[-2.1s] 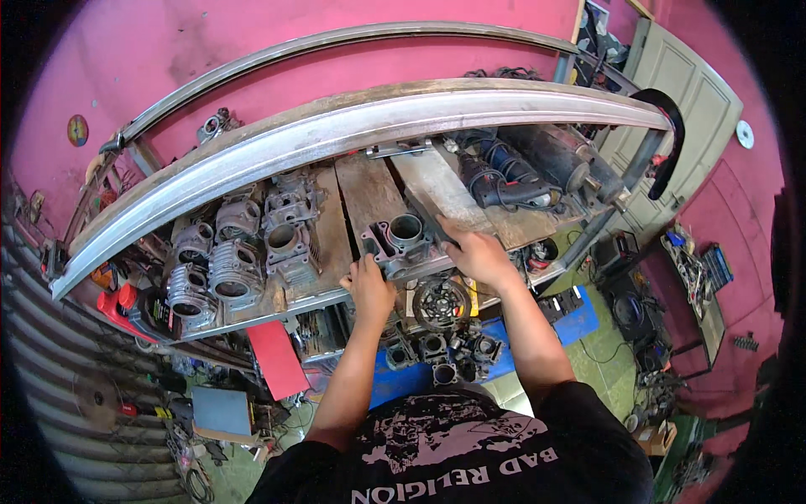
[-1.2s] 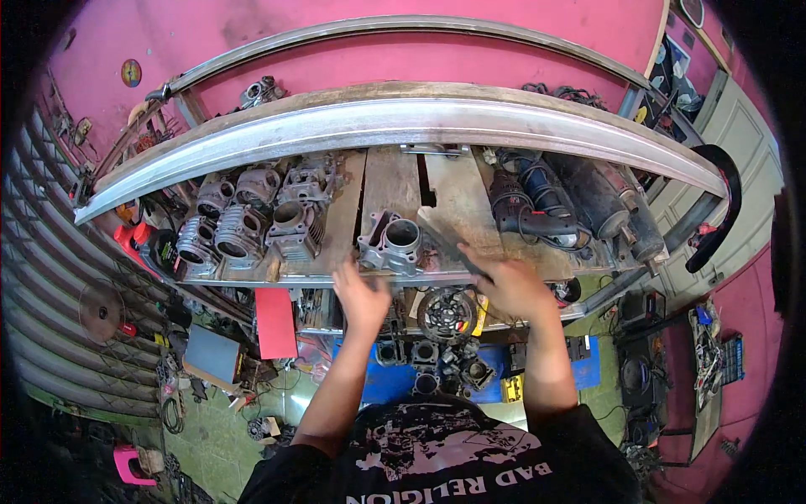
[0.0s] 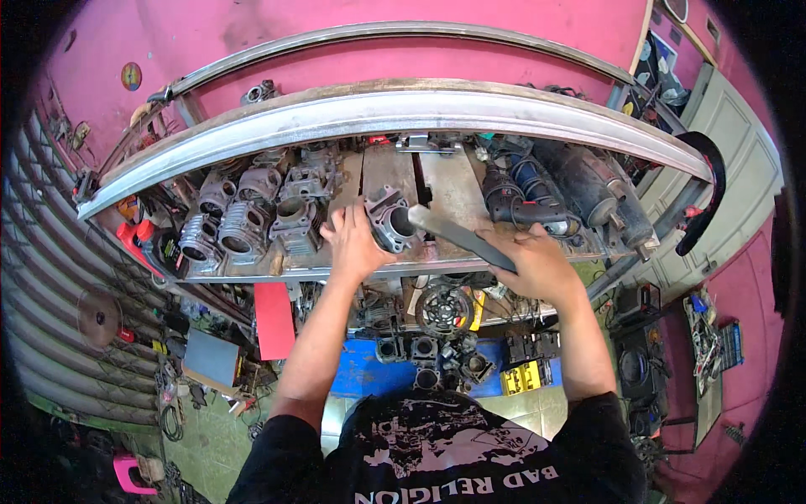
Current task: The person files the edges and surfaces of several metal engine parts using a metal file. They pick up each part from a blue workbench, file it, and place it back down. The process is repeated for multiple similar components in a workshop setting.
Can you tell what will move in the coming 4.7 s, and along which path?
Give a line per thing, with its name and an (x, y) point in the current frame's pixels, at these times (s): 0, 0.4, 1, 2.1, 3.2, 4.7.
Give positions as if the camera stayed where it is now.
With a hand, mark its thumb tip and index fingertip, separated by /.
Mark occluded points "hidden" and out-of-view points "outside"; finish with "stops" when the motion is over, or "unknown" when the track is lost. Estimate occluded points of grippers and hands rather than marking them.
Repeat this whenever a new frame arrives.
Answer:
dark grey engine cylinder block: (390, 219) (403, 224) (402, 228) (429, 230) (418, 222) (390, 225)
long-handled wire brush: (461, 237) (441, 259) (439, 262) (444, 271) (448, 245) (500, 206)
left hand: (397, 255)/(360, 200) (388, 256)/(390, 195) (383, 257)/(395, 203) (395, 252)/(436, 213) (402, 258)/(417, 190) (390, 257)/(358, 197)
right hand: (492, 269)/(481, 235) (486, 280)/(467, 257) (434, 258)/(430, 269) (449, 281)/(454, 257) (457, 256)/(447, 233) (517, 234)/(520, 224)

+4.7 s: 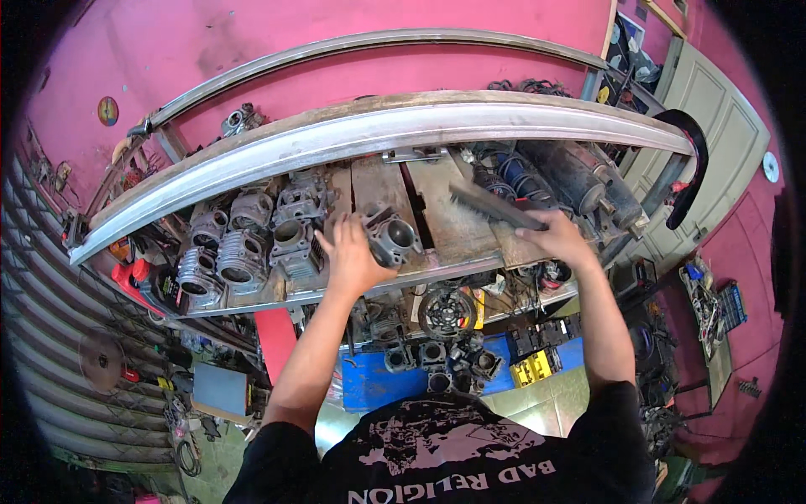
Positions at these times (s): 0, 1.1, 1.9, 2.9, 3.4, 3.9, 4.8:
dark grey engine cylinder block: (390, 238) (381, 241) (374, 228) (359, 212) (362, 193) (370, 186) (363, 175)
long-handled wire brush: (499, 208) (448, 221) (455, 224) stops
left hand: (395, 269)/(357, 214) (395, 256)/(350, 261) (366, 259)/(352, 231) (352, 233)/(340, 222) (350, 203)/(337, 195) (349, 186)/(347, 186) (343, 173)/(341, 173)
right hand: (517, 233)/(518, 223) (443, 251)/(451, 223) (392, 257)/(383, 233) (378, 228)/(374, 205) (376, 196)/(373, 181) (387, 185)/(389, 174) (377, 168)/(373, 158)

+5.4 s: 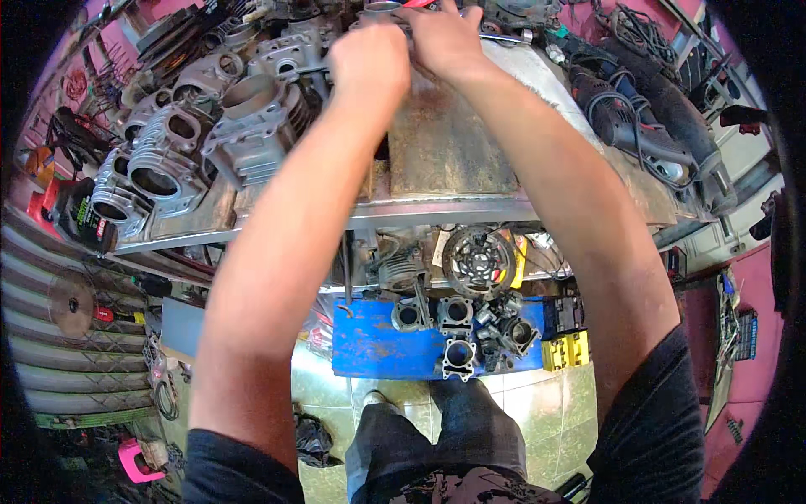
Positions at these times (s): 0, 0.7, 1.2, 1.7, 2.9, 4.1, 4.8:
dark grey engine cylinder block: (393, 20) (384, 32) (384, 32) (387, 40) hidden (381, 18) (381, 18)
silver engine cylinder block: (458, 358) (458, 358) (458, 358) (458, 358) (458, 358) (477, 358) (447, 129)
left hand: (384, 55)/(379, 46) (288, 102)/(248, 105) (287, 104)/(248, 111) (277, 109)/(242, 111) (427, 417)/(423, 396) (456, 390)/(460, 361) (435, 176)/(432, 122)
right hand: (406, 32)/(396, 12) (340, 69)/(359, 53) (343, 66)/(353, 58) (413, 34)/(415, 20) (459, 403)/(465, 380) (484, 386)/(490, 354) (557, 149)/(586, 113)

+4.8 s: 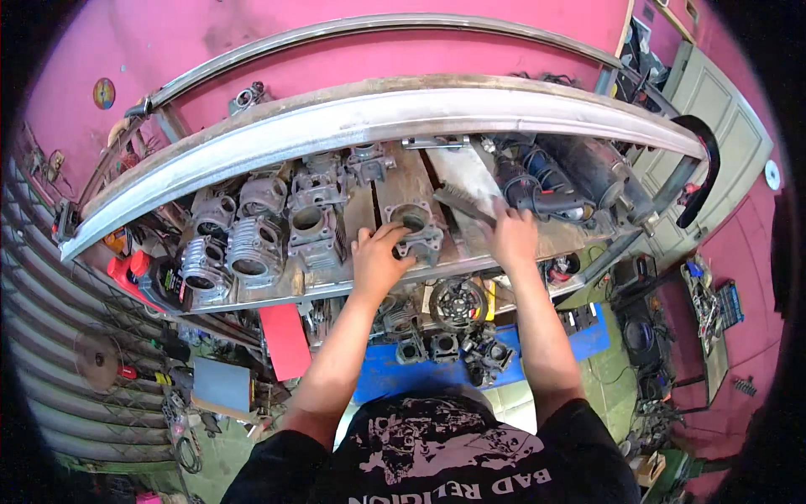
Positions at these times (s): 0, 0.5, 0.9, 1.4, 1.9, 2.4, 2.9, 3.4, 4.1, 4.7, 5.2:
long-handled wire brush: (479, 212) (492, 240) (435, 220) (433, 220) (402, 211) (399, 224) (444, 248) (464, 251) (445, 242) (456, 273) (458, 285)
left hand: (410, 256)/(405, 227) (407, 264)/(380, 241) (406, 265)/(381, 240) (410, 263)/(384, 241) (406, 259)/(387, 236) (406, 260)/(387, 236) (406, 261)/(380, 239) (400, 262)/(376, 241) (393, 265)/(372, 252) (391, 265)/(370, 254) (395, 267)/(373, 247)
right hand: (478, 227)/(496, 199) (499, 266)/(507, 241) (440, 263)/(443, 230) (429, 267)/(435, 229) (403, 260)/(410, 231) (409, 270)/(410, 231) (444, 290)/(450, 253) (473, 278)/(475, 248) (451, 266)/(448, 249) (465, 301)/(460, 280) (460, 320)/(465, 289)

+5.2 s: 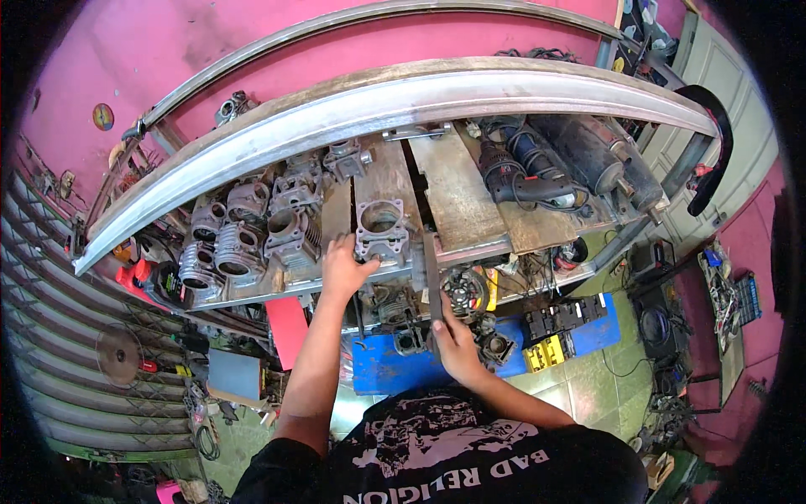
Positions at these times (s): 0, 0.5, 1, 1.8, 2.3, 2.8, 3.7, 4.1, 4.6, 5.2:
long-handled wire brush: (433, 280) (428, 275) (392, 227) (408, 238) (408, 235) (436, 235) (454, 241) (460, 225) (470, 173) (413, 182)
silver engine cylinder block: (383, 229) (377, 220) (364, 213) (371, 206) (373, 211) (402, 206) (403, 205) (401, 199) (408, 209) (410, 208)
left hand: (376, 261)/(355, 242) (392, 253)/(364, 244) (381, 228)/(350, 205) (380, 231)/(366, 189) (378, 235)/(365, 193) (406, 233)/(393, 187) (393, 233)/(381, 193) (396, 230)/(376, 190) (394, 236)/(377, 195) (395, 233)/(373, 202)
right hand: (434, 316)/(442, 284) (420, 319)/(440, 287) (401, 279)/(407, 241) (406, 286)/(413, 242) (417, 292)/(412, 248) (437, 283)/(449, 246) (457, 288)/(465, 246) (477, 265)/(475, 220) (512, 189)/(495, 163) (464, 187)/(446, 166)

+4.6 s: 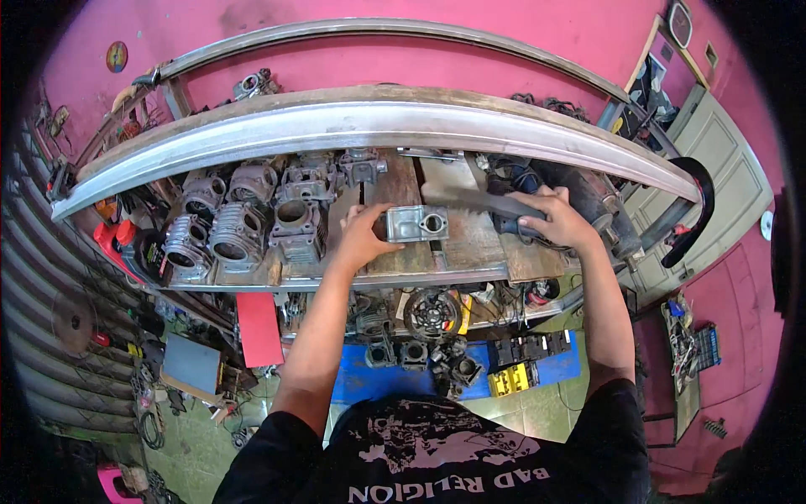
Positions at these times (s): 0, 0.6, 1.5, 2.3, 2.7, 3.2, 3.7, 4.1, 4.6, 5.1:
long-handled wire brush: (485, 202) (427, 200) (433, 235) (456, 267) (449, 257) (445, 246) (462, 225) (448, 216) (428, 222) (410, 215)
silver engine cylinder block: (416, 224) (415, 224) (418, 219) (423, 226) (421, 221) (403, 224) (412, 204) (415, 206) (411, 209) (419, 206)
left hand: (397, 249)/(387, 206) (397, 246)/(379, 212) (408, 244)/(390, 207) (414, 246)/(399, 210) (421, 244)/(403, 209) (406, 250)/(395, 191) (408, 229)/(392, 186) stops
right hand: (520, 223)/(509, 197) (474, 214)/(461, 191) (436, 281)/(450, 248) (444, 306)/(462, 280) (437, 286)/(455, 265) (442, 281)/(459, 257) (457, 251)/(468, 229) (430, 266)/(450, 231) (429, 266)/(437, 229) (416, 272)/(416, 235)

